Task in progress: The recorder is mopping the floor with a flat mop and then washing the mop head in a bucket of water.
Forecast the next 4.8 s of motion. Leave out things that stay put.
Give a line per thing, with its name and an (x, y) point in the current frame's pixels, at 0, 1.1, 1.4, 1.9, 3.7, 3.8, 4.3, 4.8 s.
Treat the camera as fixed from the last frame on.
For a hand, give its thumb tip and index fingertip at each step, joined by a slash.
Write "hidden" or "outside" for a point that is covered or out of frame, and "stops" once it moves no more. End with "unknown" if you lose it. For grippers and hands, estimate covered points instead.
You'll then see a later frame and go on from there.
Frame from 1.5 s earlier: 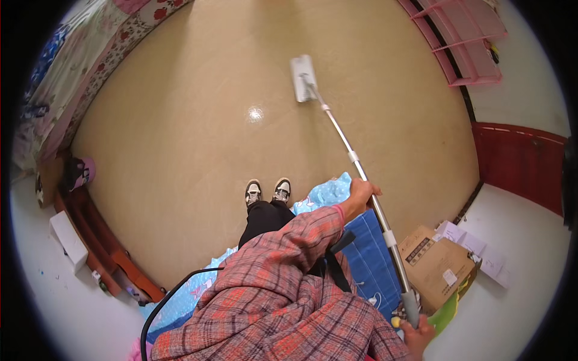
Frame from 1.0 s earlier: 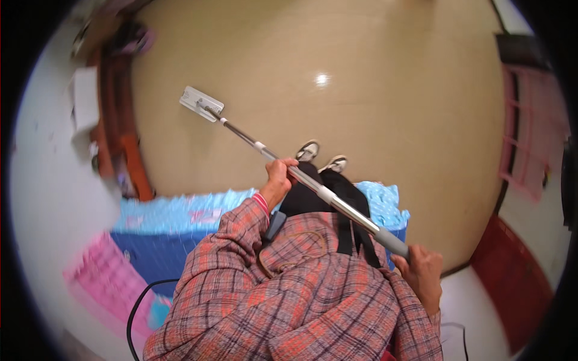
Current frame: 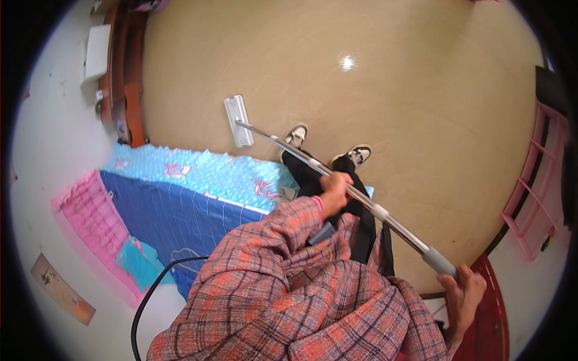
flat mop with silver handle and white head: (323, 170) (397, 103) (417, 107) (459, 241) (476, 179) (473, 162) (427, 125) (332, 55)
left hand: (346, 177)/(346, 181) (387, 103)/(385, 99) (394, 100)/(392, 98) (441, 238)/(441, 236) (458, 178)/(461, 176) (453, 157)/(456, 153) (409, 119)/(410, 115) (316, 46)/(320, 50)
right hand: (446, 278)/(459, 279) (392, 279)/(399, 286) (414, 259)/(420, 264) (388, 328)/(395, 330) (419, 184)/(403, 201) (387, 126)/(365, 141) unknown

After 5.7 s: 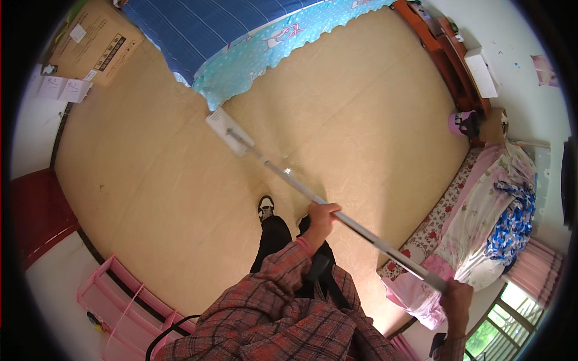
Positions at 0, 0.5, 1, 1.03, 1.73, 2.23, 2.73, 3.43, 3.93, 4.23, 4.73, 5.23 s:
flat mop with silver handle and white head: (318, 200) (307, 218) (397, 170) (401, 164) (432, 99) (402, 175) (347, 231) (344, 245) (226, 271) (269, 294) (311, 315) (208, 298)
left hand: (336, 205)/(333, 206) (318, 224)/(313, 222) (403, 179)/(398, 174) (405, 171)/(400, 167) (424, 103)/(422, 102) (394, 178)/(393, 179) (352, 240)/(349, 240) (350, 251)/(347, 251) (227, 253)/(224, 255) (276, 299)/(274, 299) (310, 325)/(309, 325) (216, 303)/(213, 304)
right hand: (448, 289)/(448, 290) (419, 280)/(420, 279) (420, 296)/(425, 296) (423, 289)/(428, 289) (490, 183)/(491, 178) (471, 254)/(472, 251) (408, 313)/(410, 311) (361, 357)/(367, 352) (300, 337)/(302, 335) outside outside outside

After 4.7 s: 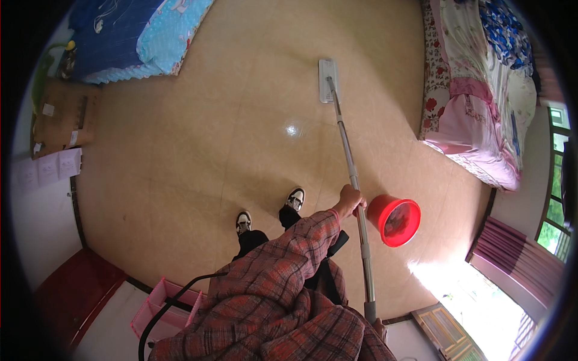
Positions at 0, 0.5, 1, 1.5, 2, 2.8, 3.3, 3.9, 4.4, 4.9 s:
flat mop with silver handle and white head: (356, 185) (221, 224) (193, 230) (226, 188) (140, 170) (136, 143) (131, 94) (92, 105) (82, 149) (113, 139)
left hand: (363, 201)/(361, 201) (238, 233)/(235, 235) (210, 223)/(206, 226) (250, 197)/(245, 196) (163, 165)/(162, 168) (151, 148)/(151, 152) (149, 90)/(148, 94) (106, 96)/(105, 99) (97, 144)/(96, 147) (126, 119)/(127, 121)
right hand: (365, 325)/(374, 324) (306, 335)/(315, 330) (286, 308)/(293, 300) (302, 312)/(312, 310) (185, 262)/(194, 256) (178, 196)/(182, 184) (144, 121)/(151, 112) (88, 85)/(95, 77) (76, 106)/(81, 102) (138, 74)/(142, 63)

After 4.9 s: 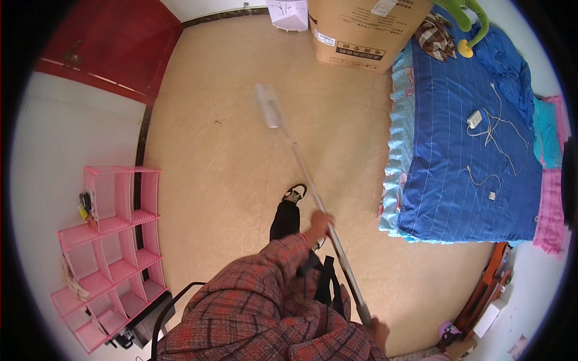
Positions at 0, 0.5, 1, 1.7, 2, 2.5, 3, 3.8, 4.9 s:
flat mop with silver handle and white head: (321, 206) (356, 229) (271, 160) (271, 188) (280, 222) (288, 184) (258, 116) (280, 237) (280, 205)
left hand: (341, 222)/(337, 225) (365, 272)/(360, 275) (285, 166)/(284, 171) (300, 186)/(300, 189) (289, 220)/(290, 222) (302, 175)/(304, 179) (271, 111)/(269, 116) (289, 237)/(289, 241) (296, 193)/(296, 197)
right hand: (362, 328)/(371, 326) outside (338, 270)/(345, 273) (438, 195)/(439, 191) (374, 134)/(374, 132) (392, 89)/(388, 85) (396, 132)/(398, 114) (339, 150)/(331, 145) (421, 146)/(414, 131)

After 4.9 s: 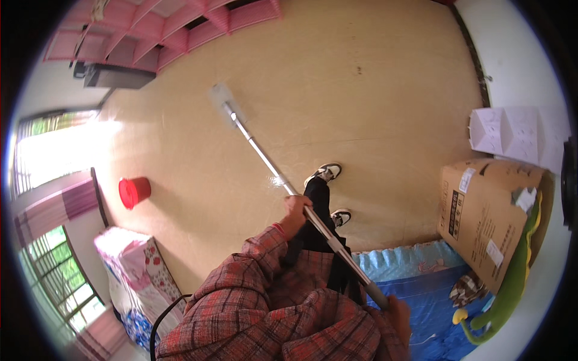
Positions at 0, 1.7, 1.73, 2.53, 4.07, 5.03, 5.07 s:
flat mop with silver handle and white head: (292, 192) (352, 238) (358, 243) (455, 169) (408, 64) (418, 45) (423, 46)
left hand: (309, 199)/(305, 202) (358, 232)/(357, 235) (363, 237)/(361, 240) (447, 160)/(443, 164) (404, 77)/(401, 77) (403, 50)/(398, 49) (408, 51)/(403, 50)
right hand: (376, 313)/(388, 305) (457, 304)/(459, 303) (464, 303)/(466, 302) (499, 289)/(504, 284) (472, 176)/(474, 184) (470, 108)/(469, 117) (472, 110)/(472, 120)

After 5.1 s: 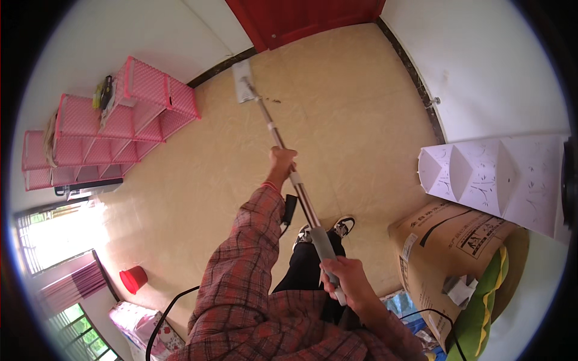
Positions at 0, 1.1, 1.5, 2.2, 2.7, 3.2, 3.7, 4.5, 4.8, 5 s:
flat mop with silver handle and white head: (289, 164) (243, 141) (245, 136) (418, 184) (439, 121) (438, 81) (455, 99) (447, 102) (429, 62) (438, 52)
left hand: (295, 151)/(289, 153) (269, 153)/(264, 154) (268, 145)/(263, 147) (416, 202)/(412, 202) (433, 133)/(431, 132) (429, 93)/(427, 93) (443, 121)/(447, 126) (439, 129)/(437, 131) (424, 81)/(421, 81) (431, 70)/(429, 70)
right hand: (324, 263)/(326, 272) (264, 289)/(270, 285) (275, 332)/(284, 312) outside (460, 247)/(475, 236) (484, 174)/(491, 170) (523, 216)/(526, 214) (527, 239)/(526, 223) (485, 150)/(494, 152) (510, 125)/(512, 122)

